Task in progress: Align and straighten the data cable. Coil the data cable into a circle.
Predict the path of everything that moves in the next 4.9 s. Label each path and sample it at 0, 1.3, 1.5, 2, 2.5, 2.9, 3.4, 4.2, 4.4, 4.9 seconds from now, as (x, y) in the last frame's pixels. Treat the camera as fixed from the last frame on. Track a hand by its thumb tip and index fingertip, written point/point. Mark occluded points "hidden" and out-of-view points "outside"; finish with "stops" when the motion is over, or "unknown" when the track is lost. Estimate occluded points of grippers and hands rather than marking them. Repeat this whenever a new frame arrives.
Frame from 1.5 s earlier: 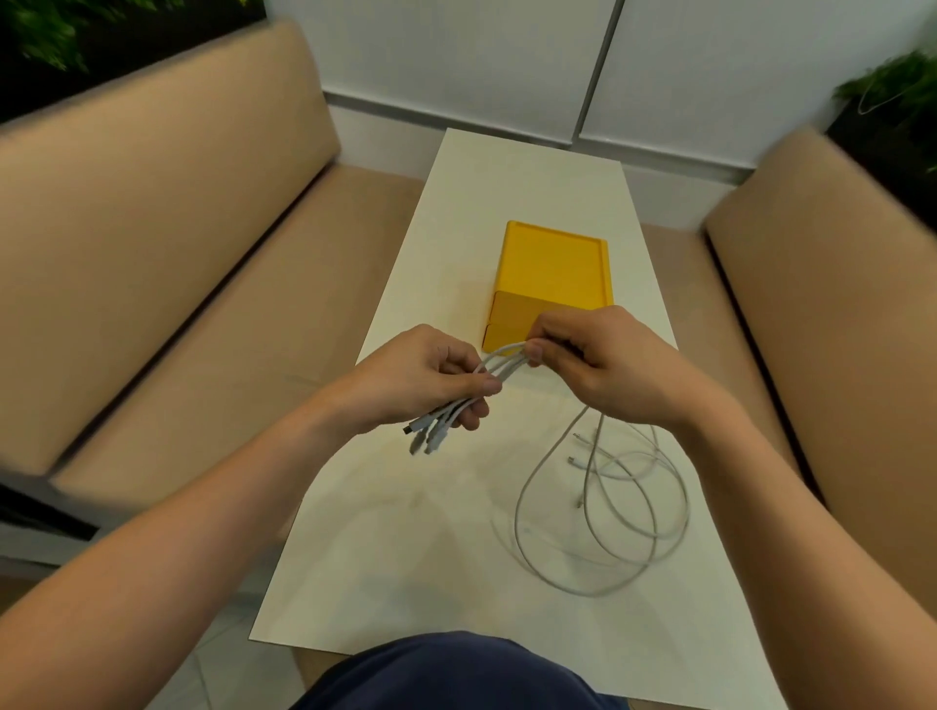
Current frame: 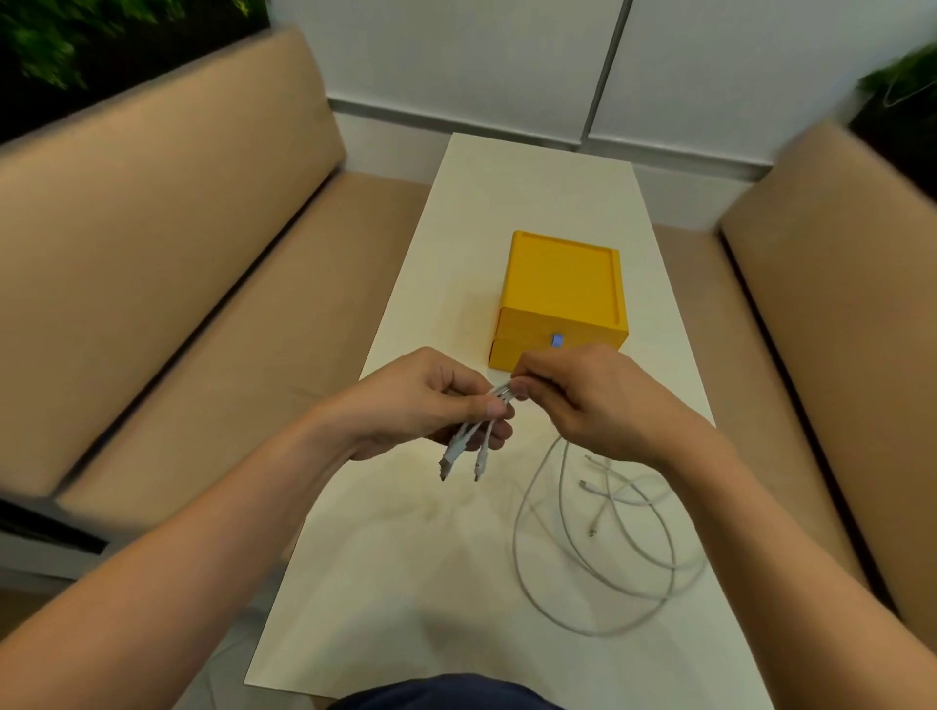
bundle of white data cables: (502, 395) (497, 410) (499, 408) (520, 400) (527, 406) (521, 401) (519, 378) (460, 383) (456, 389) (450, 388)
left hand: (500, 407)/(507, 416) (513, 422)/(536, 439) (506, 414)/(533, 427) (517, 410)/(538, 427) (525, 415)/(539, 449) (527, 420)/(553, 438) (511, 402)/(526, 442) (475, 336)/(521, 337) (468, 337)/(503, 322) (461, 333)/(480, 304)
right hand: (514, 380)/(517, 397) (509, 397)/(527, 407) (504, 392)/(517, 397) (532, 388)/(538, 403) (535, 397)/(551, 405) (532, 385)/(543, 391) (544, 363)/(526, 372) (485, 403)/(466, 392) (472, 412)/(455, 414) (483, 429)/(463, 443)

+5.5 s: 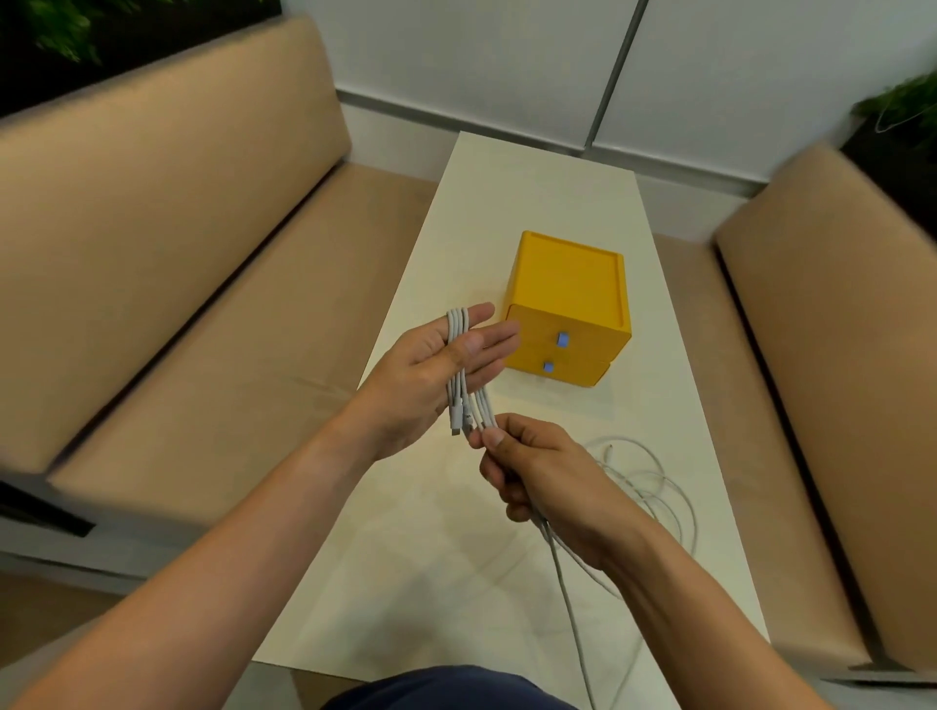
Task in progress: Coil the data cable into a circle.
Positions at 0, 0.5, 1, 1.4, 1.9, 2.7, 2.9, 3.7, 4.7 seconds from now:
bundle of white data cables: (461, 381) (470, 408) (512, 406) (514, 412) (528, 418) (497, 400) (516, 372) (521, 310) (537, 367)
left hand: (475, 337)/(489, 312) (487, 348)/(507, 334) (514, 360)/(525, 326) (521, 381)/(540, 404) (551, 380)/(578, 395) (536, 358)/(553, 395) (498, 334)/(518, 370) (499, 292)/(507, 350) (528, 304)/(572, 339)
right hand: (487, 428)/(469, 449) (490, 460)/(479, 489) (535, 411)/(535, 386) (547, 387)/(546, 393) (554, 353)/(582, 385) (526, 322)/(523, 314) (525, 322)/(490, 325) (527, 322)/(498, 312) (543, 329)/(510, 311)

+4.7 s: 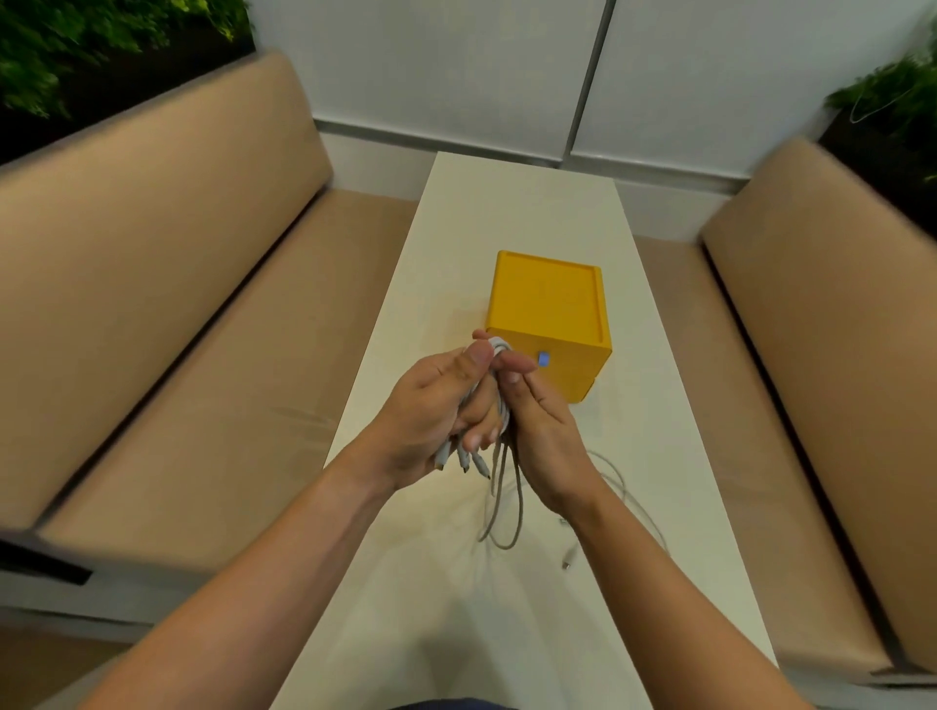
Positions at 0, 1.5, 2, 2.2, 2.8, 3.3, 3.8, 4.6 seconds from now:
bundle of white data cables: (501, 403) (440, 459) (468, 437) (472, 432) (481, 408) (485, 427) (497, 418) (482, 408)
left hand: (485, 341)/(534, 372) (468, 361)/(481, 377) (489, 380)/(484, 438) (483, 386)/(518, 430) (455, 352)/(474, 405) (466, 314)/(464, 375) (494, 308)/(511, 364) (478, 311)/(502, 376)
right hand: (506, 362)/(471, 345) (450, 519)/(448, 512) (492, 413)/(465, 400) (507, 395)/(487, 384) (489, 383)/(466, 353) (506, 351)/(486, 321) (533, 329)/(513, 310) (494, 334)/(471, 338)

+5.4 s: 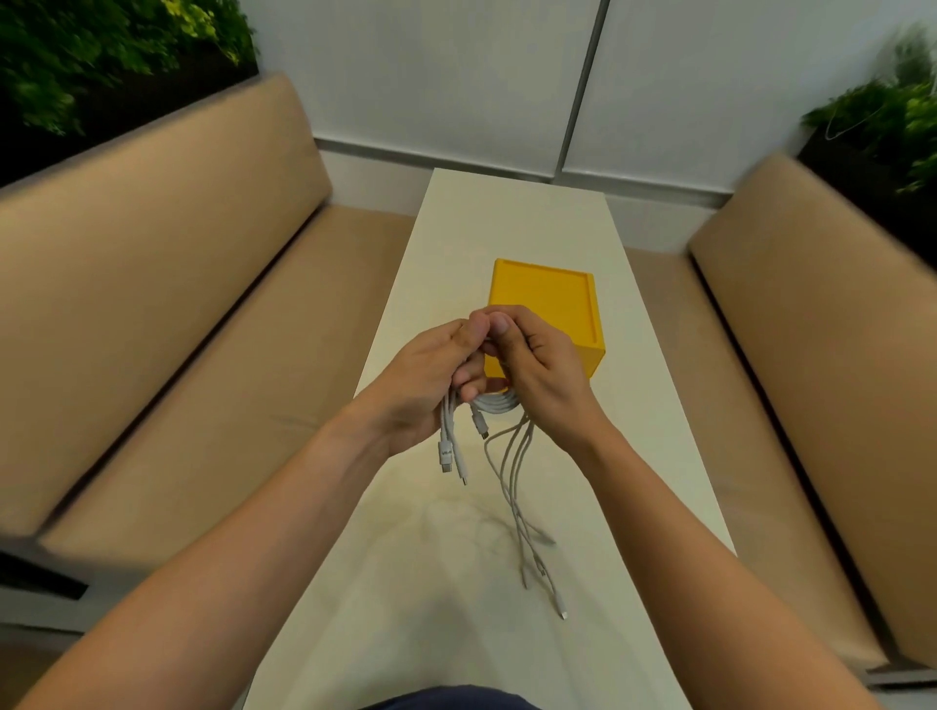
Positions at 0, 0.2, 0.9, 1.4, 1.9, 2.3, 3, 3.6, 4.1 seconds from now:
bundle of white data cables: (492, 401) (483, 394) (487, 380) (489, 394) (488, 400) (492, 403) (491, 395) (486, 379) (479, 360)
left hand: (482, 316)/(506, 343) (469, 312)/(481, 345) (473, 304)/(492, 336) (491, 318)/(499, 357) (486, 321)/(492, 357) (485, 323)/(495, 365) (485, 313)/(510, 350) (497, 305)/(526, 357) (457, 289)/(499, 309)
right hand: (498, 314)/(474, 319) (501, 334)/(477, 328) (507, 329)/(509, 329) (510, 341)/(513, 338) (505, 353)/(493, 354) (519, 338)/(497, 343) (518, 329)/(498, 321) (517, 329)/(489, 319) (492, 383)/(488, 368)

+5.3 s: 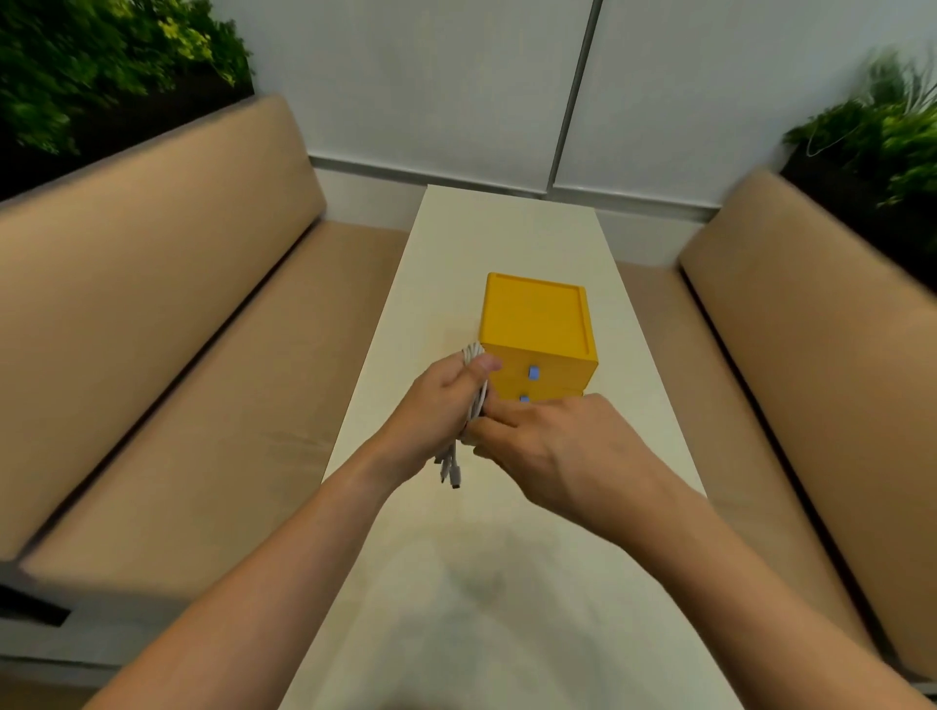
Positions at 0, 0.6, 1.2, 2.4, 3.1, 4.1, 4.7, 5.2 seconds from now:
bundle of white data cables: (474, 398) (494, 437) (503, 422) (491, 398) (480, 406) (481, 415) (483, 404) (489, 388)
left hand: (491, 354)/(505, 379) (513, 397)/(535, 442) (497, 364)/(527, 420) (501, 304)/(517, 351) (482, 330)/(492, 376) (479, 337)/(489, 371) (481, 310)/(489, 352) (494, 299)/(499, 333)
right hand: (492, 455)/(482, 446) (531, 403)/(507, 398) (530, 375)/(503, 371) (528, 329)/(502, 321) (522, 342)/(493, 337) (498, 347)/(472, 347) (507, 336)/(483, 327) (520, 330)/(501, 319)

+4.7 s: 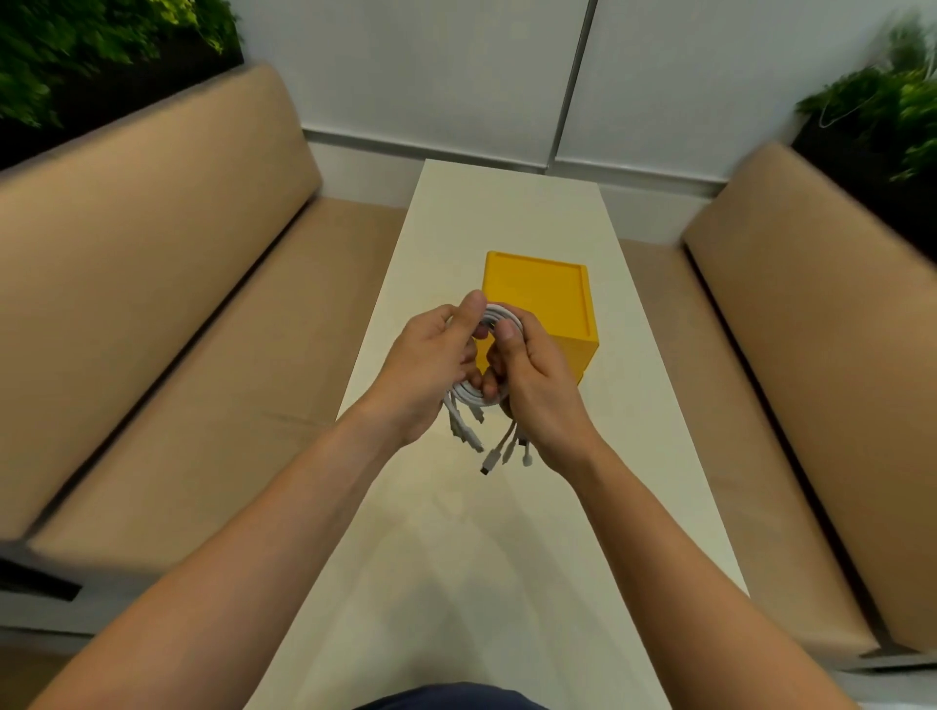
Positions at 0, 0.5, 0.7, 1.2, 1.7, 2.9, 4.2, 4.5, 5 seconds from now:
bundle of white data cables: (480, 388) (486, 372) (485, 366) (488, 367) (490, 365) (494, 377) (494, 370) (493, 373) (503, 374)
left hand: (478, 291)/(486, 336) (491, 281)/(497, 316) (472, 277)/(482, 317) (469, 284)/(477, 322) (474, 295)/(482, 337) (498, 326)/(491, 357) (501, 316)/(497, 351) (497, 314)/(496, 350) (509, 319)/(508, 351)
right hand: (505, 319)/(480, 309) (518, 312)/(499, 301) (515, 335)/(506, 303) (514, 375)/(511, 374) (532, 324)/(513, 329) (536, 316)/(515, 312) (541, 306)/(521, 295) (511, 334)/(486, 332) (515, 349)/(509, 326)

